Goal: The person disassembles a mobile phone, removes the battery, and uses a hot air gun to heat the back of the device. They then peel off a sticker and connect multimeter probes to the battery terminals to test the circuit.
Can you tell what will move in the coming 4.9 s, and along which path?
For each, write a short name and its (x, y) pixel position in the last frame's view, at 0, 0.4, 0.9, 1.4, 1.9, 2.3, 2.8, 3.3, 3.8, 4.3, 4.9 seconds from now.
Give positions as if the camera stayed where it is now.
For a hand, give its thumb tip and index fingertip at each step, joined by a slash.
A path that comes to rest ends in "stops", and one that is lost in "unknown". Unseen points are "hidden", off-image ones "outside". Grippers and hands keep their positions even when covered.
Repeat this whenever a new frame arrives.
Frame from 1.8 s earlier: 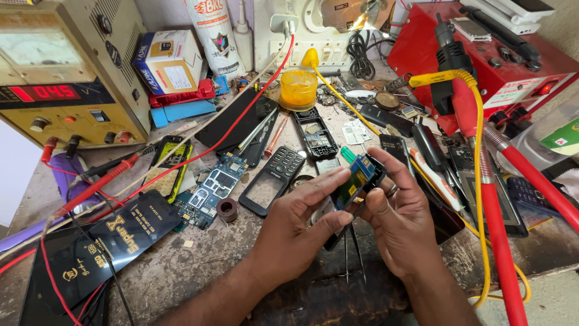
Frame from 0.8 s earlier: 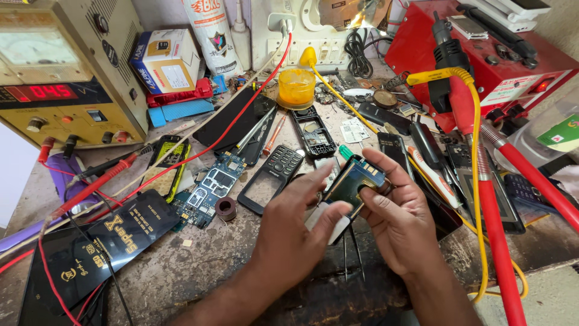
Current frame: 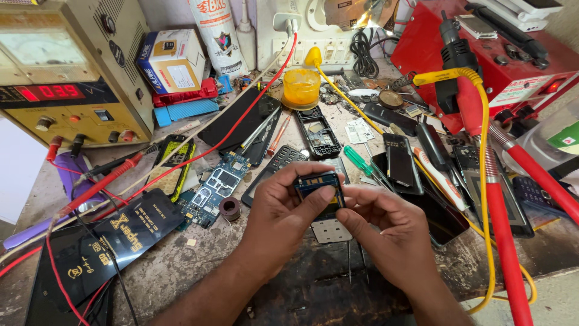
opened black keypad phone body: (324, 204) (326, 197) (332, 198) (319, 185) (290, 174) (285, 176) (285, 175) (295, 180) (292, 179) stops
black phone battery with white label: (334, 168) (334, 168) (334, 168) (334, 168) (334, 168) (334, 168) (343, 178) (361, 163) (332, 199) (378, 144) (368, 166)
small round yellow tin: (309, 184) (309, 184) (309, 184) (309, 184) (309, 184) (333, 185) (332, 231) stops
left hand: (329, 193)/(331, 173) (320, 183)/(320, 155) (321, 182)/(321, 169) (323, 186)/(329, 195) (274, 156)/(292, 163) (268, 158)/(287, 157) (269, 156)/(288, 158) (272, 161)/(304, 159) (273, 159)/(300, 164) (271, 158)/(295, 159) (272, 161)/(299, 164)
right hand: (342, 216)/(343, 189) (344, 220)/(337, 198) (358, 214)/(353, 192) (338, 224)/(342, 200) (389, 208)/(394, 198) (333, 186)/(347, 172) (327, 189)/(337, 171) (378, 164)/(367, 142) (337, 189)/(339, 168) (372, 135)/(367, 129) (361, 162)/(362, 148)

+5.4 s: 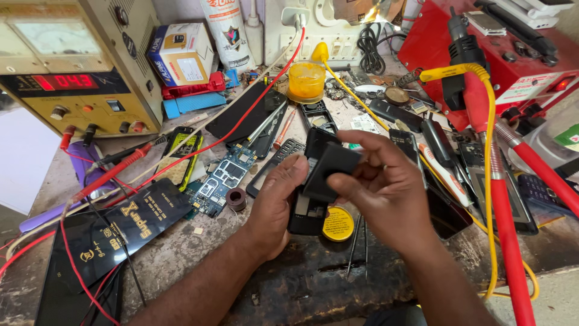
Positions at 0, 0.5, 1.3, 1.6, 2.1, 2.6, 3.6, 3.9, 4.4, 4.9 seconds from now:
opened black keypad phone body: (310, 181) (310, 182) (339, 171) (357, 160) (358, 164) (343, 167) (335, 167) (353, 189) (353, 197) (352, 197)
black phone battery with white label: (332, 172) (311, 189) hidden hidden hidden hidden hidden hidden hidden hidden
left hand: (300, 160)/(322, 167) (293, 159)/(318, 164) (334, 173)/(329, 176) (391, 231)/(352, 204) (461, 257)/(388, 168) (348, 182)/(346, 155) (340, 177)/(337, 148) (358, 198)/(354, 152) (363, 208)/(370, 161) (361, 209)/(368, 154)
right hand: (334, 179)/(343, 138) (308, 200)/(321, 156) (341, 193)/(332, 172) (361, 182)/(355, 171) (362, 186)/(354, 174) (364, 186)/(359, 166) (384, 224)/(394, 196) (385, 185)/(380, 154) (357, 188)/(362, 153) (358, 192)/(359, 148)

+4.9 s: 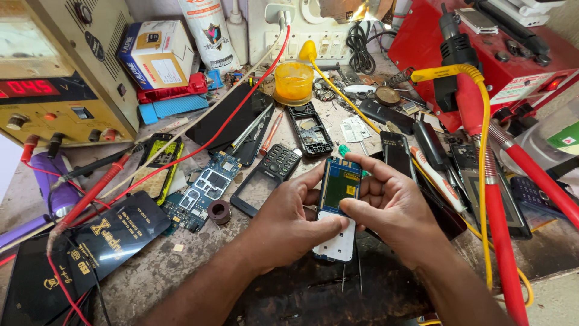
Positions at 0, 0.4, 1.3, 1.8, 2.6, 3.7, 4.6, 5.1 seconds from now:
opened black keypad phone body: (337, 209) (337, 207) (338, 209) (339, 210) (331, 197) (327, 206) (325, 190) (339, 195)
small LCD screen with white back: hidden hidden hidden hidden hidden (364, 182) (330, 215) (329, 240)
left hand: (346, 224)/(352, 164) (342, 222)/(347, 158) (344, 225)/(346, 158) (346, 224)/(347, 163) (338, 209)/(320, 152) (321, 202)/(317, 149) (321, 183)/(310, 145) (335, 216)/(315, 146)
right hand: (343, 203)/(344, 156) (357, 209)/(348, 157) (348, 211)/(347, 158) (347, 209)/(344, 160) (355, 208)/(354, 149) (362, 187)/(371, 154) (330, 232)/(341, 222) (354, 209)/(368, 169)

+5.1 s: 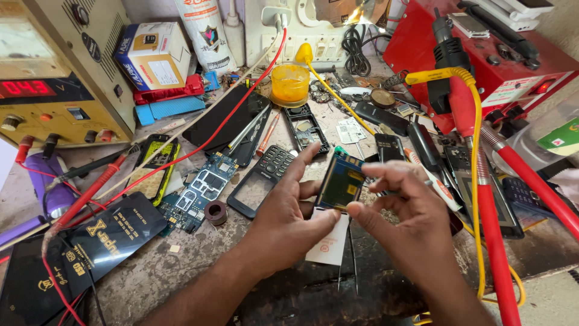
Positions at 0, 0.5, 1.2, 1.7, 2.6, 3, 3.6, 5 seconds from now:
opened black keypad phone body: (337, 195) (348, 201) (305, 185) (291, 156) (327, 244) (313, 228) (315, 223) (310, 227)
small round yellow tin: (324, 245) (324, 245) (324, 245) (318, 201) (305, 177) stops
small LCD screen with white back: (327, 240) (318, 239) (279, 196) (267, 175) (307, 243) (287, 245) hidden hidden
left hand: (333, 216)/(313, 146) (336, 216)/(317, 167) (293, 174)/(286, 166) (272, 148)/(264, 143) (319, 236)/(308, 214) (298, 273)/(293, 232) (292, 252)/(311, 236) (291, 255)/(298, 242)
right hand: (352, 209)/(365, 169) (350, 205)/(356, 154) (319, 268)/(352, 180) (313, 219)/(319, 205) (329, 268)/(336, 226) (326, 249)/(318, 220) (337, 252)/(331, 224) (321, 231)/(316, 206)

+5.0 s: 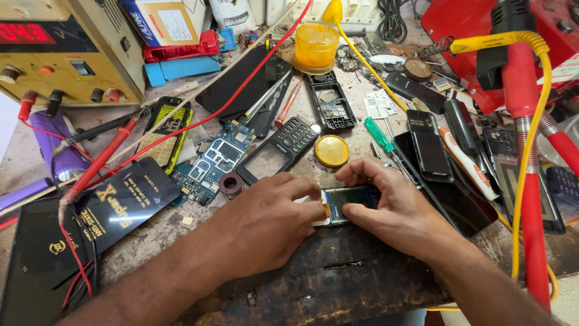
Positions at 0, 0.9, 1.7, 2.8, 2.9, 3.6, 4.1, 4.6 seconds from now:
opened black keypad phone body: (333, 206) (329, 208) (365, 199) (358, 163) (354, 154) (328, 143) (294, 123) (302, 119)
yellow soldering iron: (482, 42) (482, 42) (482, 42) (482, 42) (482, 42) (482, 42) (566, 30) (532, 155)
left hand: (312, 235)/(320, 222) (310, 239)/(323, 223) (333, 203)/(329, 172) (351, 175)/(342, 176) (352, 166)/(338, 171) (336, 168)/(326, 130) (300, 143)/(289, 110) (304, 149)/(289, 103)
right hand: (344, 210)/(339, 183) (337, 215)/(331, 178) (397, 217)/(396, 164) (397, 189)/(385, 148) (393, 182)/(378, 171) (449, 73)/(486, 59) (529, 21)/(515, 38) (505, 141)/(498, 135)

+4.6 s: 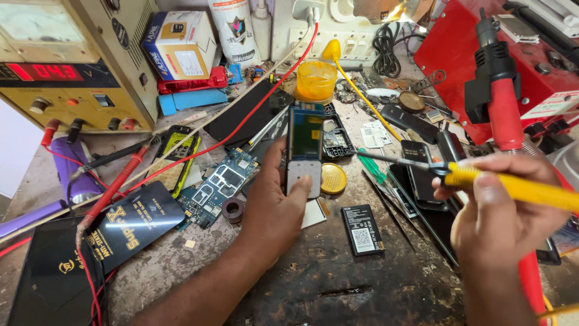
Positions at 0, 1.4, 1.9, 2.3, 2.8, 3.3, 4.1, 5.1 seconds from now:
opened black keypad phone body: (305, 150) (313, 157) (313, 156) (314, 156) (313, 156) (315, 156) (314, 155) (316, 173)
yellow soldering iron: (511, 187) (472, 232) (467, 239) (472, 235) (469, 235) (472, 234) (503, 222) (472, 84)
left hand: (306, 177)/(293, 136) (312, 185)/(305, 144) (312, 184)/(305, 144) (312, 184)/(305, 143) (311, 184)/(305, 142) (312, 184)/(305, 143) (316, 182)/(310, 142) (325, 181)/(320, 162)
right hand: (485, 174)/(480, 169) (428, 209)/(442, 200) (419, 218)/(433, 204) (424, 213)/(440, 202) (423, 214)/(439, 201) (425, 214)/(439, 201) (473, 202)/(482, 199) (423, 112)/(453, 93)

